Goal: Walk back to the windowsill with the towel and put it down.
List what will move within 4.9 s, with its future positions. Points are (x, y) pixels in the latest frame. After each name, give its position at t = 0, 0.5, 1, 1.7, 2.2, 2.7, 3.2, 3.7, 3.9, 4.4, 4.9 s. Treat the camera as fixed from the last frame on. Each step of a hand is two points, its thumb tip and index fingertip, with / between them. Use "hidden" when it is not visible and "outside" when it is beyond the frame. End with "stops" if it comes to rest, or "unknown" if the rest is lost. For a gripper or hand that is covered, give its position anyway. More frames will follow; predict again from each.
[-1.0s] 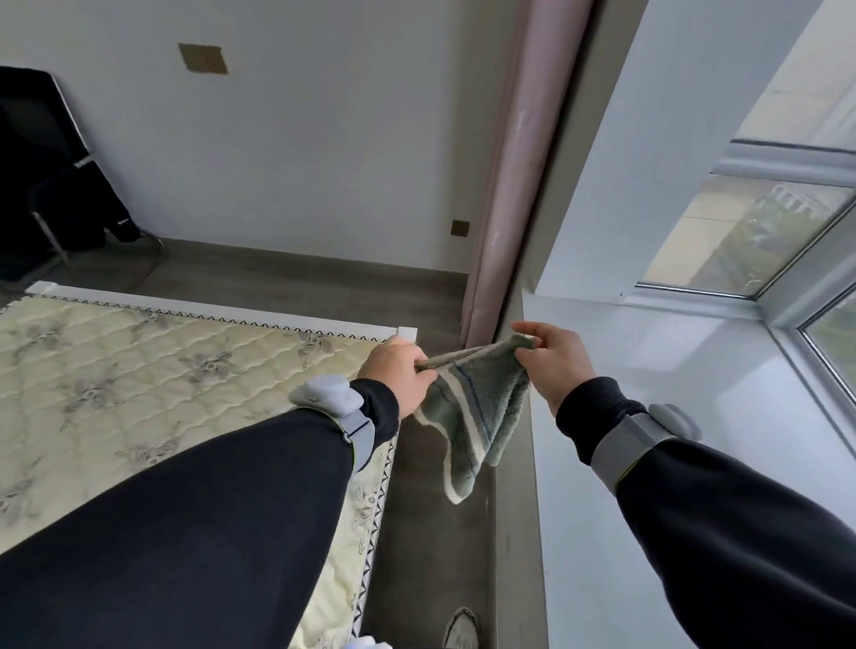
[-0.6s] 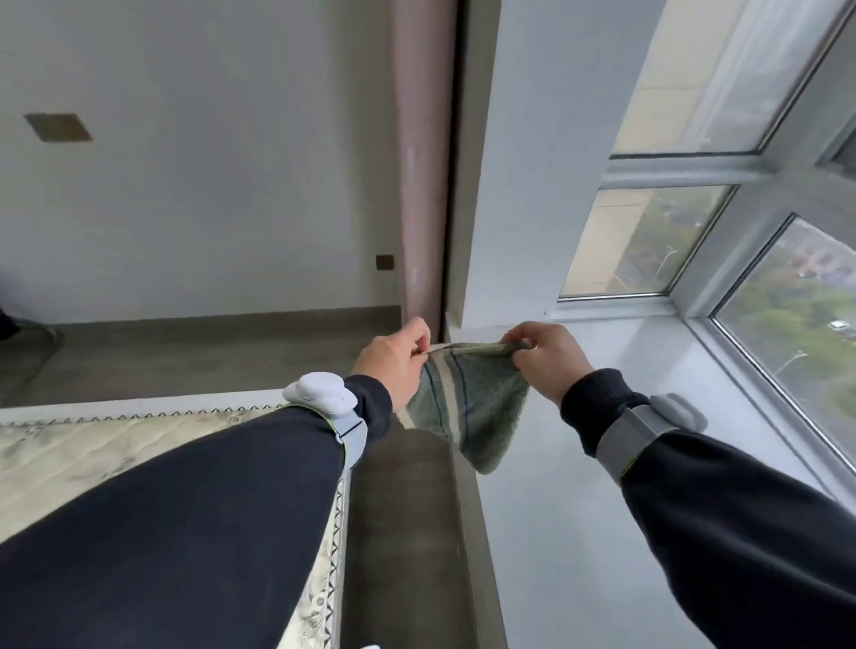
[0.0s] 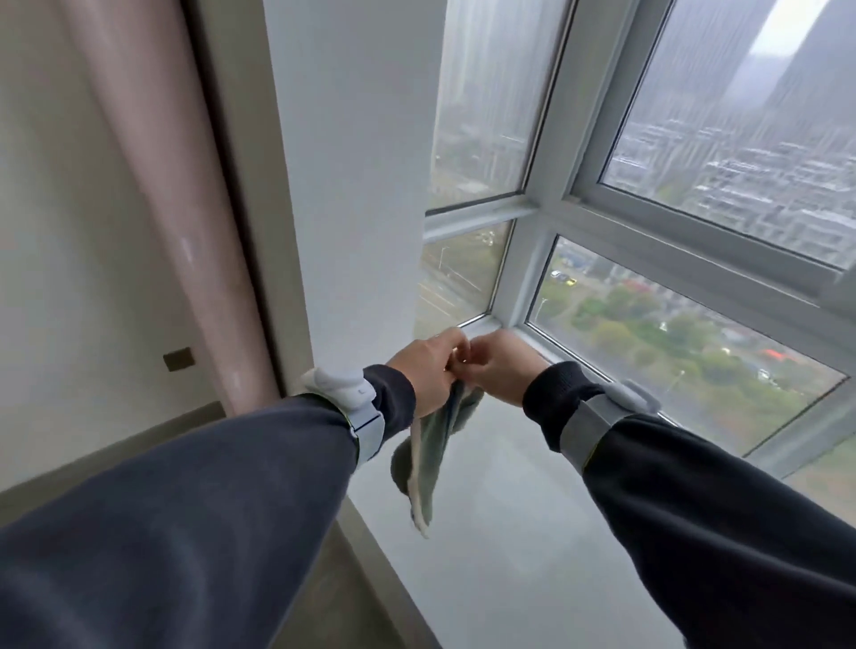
green striped towel: (431, 446) (501, 430) (514, 408) (543, 450) (546, 447) (540, 439) (530, 421) (530, 439) (538, 422) (596, 426) (625, 472)
left hand: (448, 371)/(463, 360) (483, 358)/(480, 360) (536, 367)/(537, 361) (563, 373)/(564, 376) (573, 389)/(578, 383) (559, 350)/(568, 353) (560, 344)/(569, 348) (563, 351)/(566, 352) (545, 347)/(539, 351) (584, 361)/(578, 363) (611, 396)/(613, 399)
right hand: (455, 371)/(463, 381) (513, 348)/(516, 355) (544, 344)/(535, 334) (558, 346)/(562, 347) (558, 356)/(573, 339) (587, 401)/(597, 393) (561, 424)/(566, 383) (572, 429)/(569, 431) (620, 403)/(620, 415) (685, 417)/(692, 426) (719, 448)/(719, 453)

